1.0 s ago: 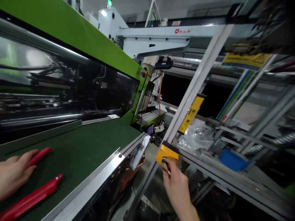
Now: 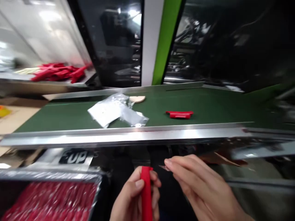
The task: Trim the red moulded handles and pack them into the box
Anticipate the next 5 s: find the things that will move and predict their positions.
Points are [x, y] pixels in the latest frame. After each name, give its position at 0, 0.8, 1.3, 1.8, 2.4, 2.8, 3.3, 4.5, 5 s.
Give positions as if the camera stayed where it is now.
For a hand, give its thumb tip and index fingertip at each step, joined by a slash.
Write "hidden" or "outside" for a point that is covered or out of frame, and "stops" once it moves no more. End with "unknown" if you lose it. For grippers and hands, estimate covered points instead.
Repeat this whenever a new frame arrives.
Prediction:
red moulded handle: hidden outside outside [119, 220] outside outside outside outside outside
cream-handled trimming knife: [184, 174] [177, 186] [175, 210] [180, 198] [174, 184] [184, 169] [174, 194] [174, 178] [180, 201]
right hand: [185, 178]/[169, 167] [170, 193]/[151, 184] outside/[144, 220] [171, 213]/[151, 208] [166, 201]/[148, 190] [172, 181]/[158, 171] [168, 207]/[146, 202] [171, 200]/[148, 208] [173, 215]/[153, 213]

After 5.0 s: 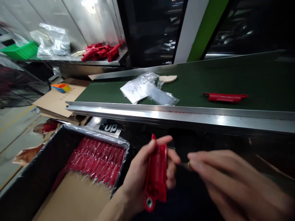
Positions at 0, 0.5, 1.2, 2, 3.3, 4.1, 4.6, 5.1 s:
red moulded handle: [157, 173] [154, 153] [145, 147] [161, 138] [136, 138] [135, 146] [133, 152] [134, 155]
cream-handled trimming knife: [217, 172] [214, 138] [212, 110] [193, 104] stops
left hand: [154, 141]/[175, 141] [145, 126]/[159, 122] [139, 124]/[145, 119] [144, 125]/[151, 123] [125, 133]/[131, 134] unknown

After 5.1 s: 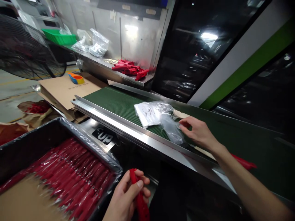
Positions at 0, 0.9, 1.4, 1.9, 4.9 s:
red moulded handle: [140, 198] [139, 190] [145, 194] [151, 199] [16, 184]
small clear plastic bag: [172, 128] [151, 182] [143, 191] [142, 183] [16, 184]
left hand: [144, 178]/[142, 174] [142, 190]/[142, 174] [135, 182]/[133, 177] [134, 179]/[136, 181] [35, 183]/[31, 180]
right hand: [182, 125]/[180, 125] [154, 200]/[148, 184] unknown

